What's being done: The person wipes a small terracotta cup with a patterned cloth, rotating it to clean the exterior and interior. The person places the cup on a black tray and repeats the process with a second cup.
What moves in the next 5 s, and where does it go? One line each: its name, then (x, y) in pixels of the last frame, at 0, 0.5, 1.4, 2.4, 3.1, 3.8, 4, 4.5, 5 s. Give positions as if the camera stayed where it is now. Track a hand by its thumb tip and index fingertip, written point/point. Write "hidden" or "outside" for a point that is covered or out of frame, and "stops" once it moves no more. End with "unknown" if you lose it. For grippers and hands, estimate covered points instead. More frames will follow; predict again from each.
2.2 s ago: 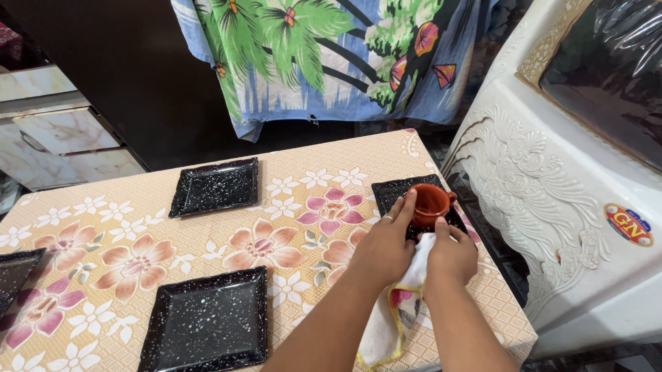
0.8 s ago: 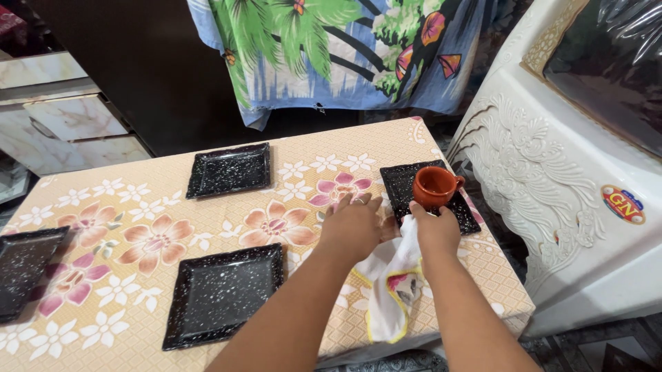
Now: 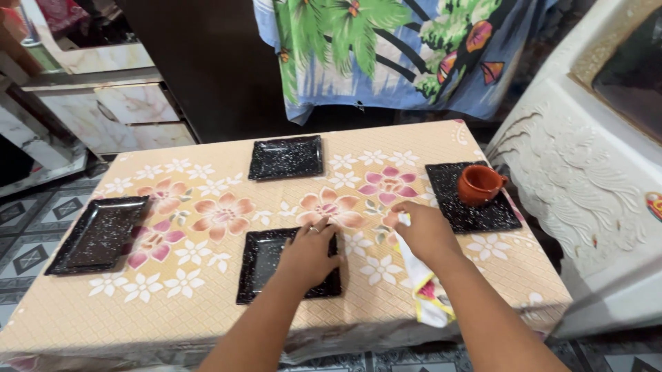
white floral cloth with yellow trim: (424, 281) (426, 278) (426, 280) (409, 258) (391, 274) (380, 277) (379, 277) (304, 343) outside
black speckled square tray: (279, 265) (280, 261) (292, 258) (299, 254) (289, 263) (293, 261) (292, 260) (210, 334) (210, 334)
left hand: (341, 263)/(336, 227) (344, 263)/(328, 219) (308, 225)/(314, 220) (281, 248)/(290, 217) (275, 252)/(279, 228) (273, 254)/(275, 234) (269, 254)/(272, 235) (181, 284)/(182, 261) outside
right hand: (396, 225)/(396, 210) (404, 223)/(394, 210) (417, 211)/(403, 194) (342, 268)/(343, 233) (341, 255)/(341, 239) (352, 240)/(350, 235) (350, 232)/(346, 230) (222, 262)/(214, 261) outside

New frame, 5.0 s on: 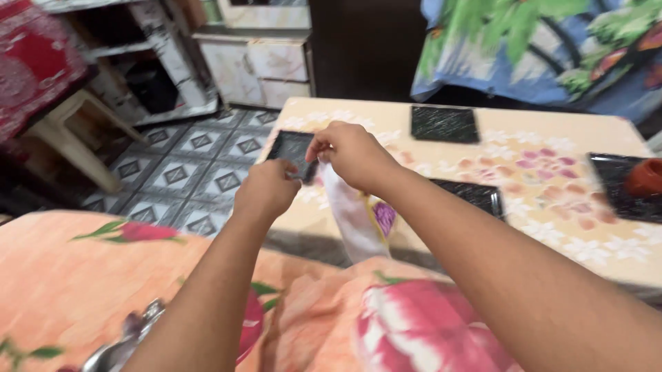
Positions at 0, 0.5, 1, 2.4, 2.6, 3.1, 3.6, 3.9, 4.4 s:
small terracotta cup: hidden (86, 340) (86, 340) (390, 119) (474, 110) (555, 150) (569, 161) (572, 158) (607, 160)
white floral cloth with yellow trim: (359, 217) (277, 215) (274, 192) (379, 166) (451, 159) (590, 177) (565, 219) (565, 206) (582, 213)
left hand: (296, 185)/(293, 171) (230, 197)/(229, 189) (173, 229)/(169, 225) (361, 112)/(361, 111) (433, 108)/(430, 105) (509, 155)/(502, 155) (550, 159)/(533, 157) (529, 223)/(493, 211) (440, 232)/(437, 226)
right hand: (322, 159)/(313, 157) (243, 185)/(233, 187) (210, 196)/(192, 206) (391, 107)/(373, 98) (463, 99)/(448, 89) (595, 153)/(588, 138) (548, 178)/(546, 174) (565, 167)/(564, 160) (583, 156)/(583, 160)

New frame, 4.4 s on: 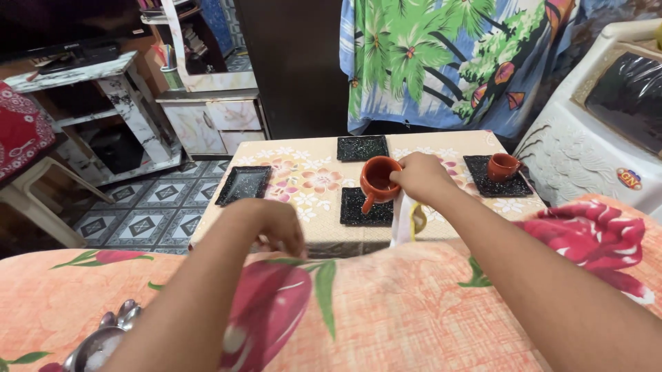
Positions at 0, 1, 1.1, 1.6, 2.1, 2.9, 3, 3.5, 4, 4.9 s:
small terracotta cup: (381, 179) (386, 158) (384, 159) (362, 159) (368, 162) (367, 160) (367, 161) (365, 154) (365, 153) (360, 149)
white floral cloth with yellow trim: (407, 219) (424, 219) (428, 215) (377, 168) (387, 194) (391, 212) (384, 210) (408, 178) (385, 194) (382, 189)
left hand: (295, 258)/(298, 254) (386, 155)/(389, 177) (385, 153)/(387, 179) (370, 151)/(381, 169) (380, 156)/(375, 171) (379, 154)/(371, 164) (378, 154)/(372, 170) (352, 149)/(375, 165) (359, 150)/(367, 163) (369, 151)/(362, 162)
right hand: (393, 177)/(398, 180) (450, 197)/(455, 194) (440, 178)/(442, 175) (375, 182)/(381, 169) (380, 204)/(383, 196) (390, 200)/(382, 192) (386, 197)/(372, 185) (417, 141)/(415, 137) (379, 173)/(383, 198) (388, 172)/(396, 164)

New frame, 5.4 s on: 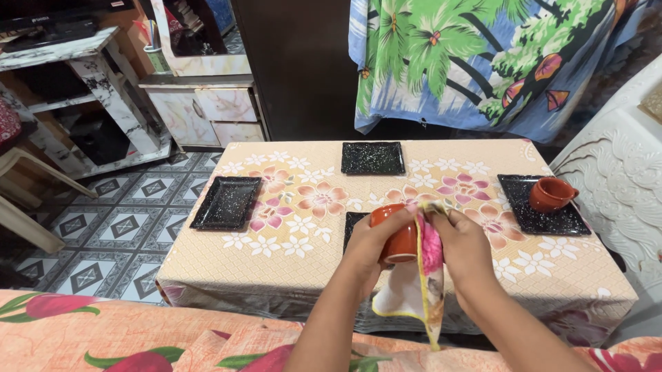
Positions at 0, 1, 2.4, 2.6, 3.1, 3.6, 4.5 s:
small terracotta cup: (395, 234) (404, 234) (403, 236) (413, 248) (408, 220) (389, 222) (381, 217)
white floral cloth with yellow trim: (422, 274) (426, 267) (426, 269) (426, 268) (421, 258) (401, 255) (430, 236)
left hand: (409, 212)/(405, 214) (436, 238)/(397, 209) (418, 280)/(413, 216) (415, 276)/(424, 220) (413, 205)/(402, 213) (377, 200)/(395, 224) (382, 196)/(372, 199)
right hand: (434, 215)/(420, 219) (455, 220)/(438, 211) (424, 221)/(414, 236) (430, 216)/(414, 238) (440, 213)/(423, 228) (392, 257)/(395, 256) (429, 225)/(415, 201)

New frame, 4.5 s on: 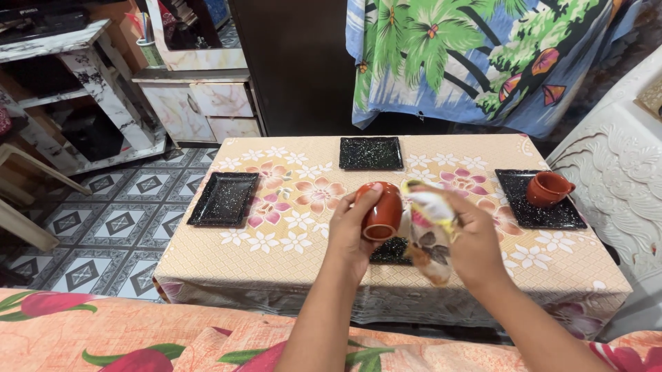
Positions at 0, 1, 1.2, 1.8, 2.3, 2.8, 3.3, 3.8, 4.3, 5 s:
small terracotta cup: (380, 211) (386, 210) (377, 205) (381, 202) (378, 221) (393, 232) (381, 233) (385, 241) (383, 228) (360, 215)
white floral cloth with yellow trim: (429, 229) (409, 253) (405, 238) (420, 267) (419, 263) (427, 290) (400, 296) (454, 230) (405, 291) (385, 253)
left hand: (380, 189)/(370, 193) (372, 185)/(374, 188) (373, 183)/(374, 186) (393, 196)/(375, 188) (364, 187)/(379, 203) (392, 201)/(402, 215) (379, 203)/(388, 216) (379, 208)/(390, 223) (375, 202)/(371, 211) (336, 195)/(345, 196)
right hand: (428, 218)/(414, 194) (411, 224)/(408, 197) (404, 227)/(388, 198) (407, 221)/(401, 190) (411, 216)/(399, 222) (411, 250)/(402, 249) (395, 265)/(383, 252) (413, 260)/(402, 257) (410, 250)/(400, 233) (402, 250)/(377, 232)

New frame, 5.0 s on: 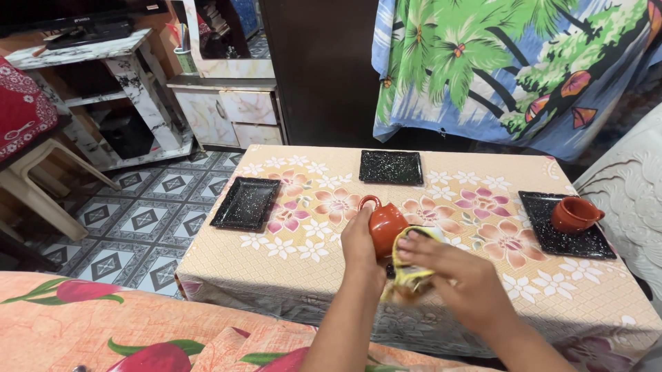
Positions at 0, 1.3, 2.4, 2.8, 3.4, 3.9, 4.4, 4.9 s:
small terracotta cup: (386, 229) (408, 240) (421, 227) (404, 242) (415, 236) (379, 216) (399, 230) (418, 231)
white floral cloth with yellow trim: (412, 271) (420, 309) (436, 302) (455, 296) (456, 210) (439, 298) (425, 277) (438, 283)
left hand: (363, 208)/(372, 210) (405, 216)/(400, 224) (406, 211)/(411, 200) (397, 205)/(413, 228) (413, 206)/(405, 211) (353, 197)/(377, 203) (383, 203)/(389, 207) (402, 201)/(403, 205)
right hand: (429, 269)/(405, 249) (411, 269)/(410, 259) (439, 221)/(431, 223) (425, 264)/(418, 258) (448, 226)/(447, 230) (455, 253)/(434, 233) (429, 228)/(415, 223) (462, 230)/(438, 228)

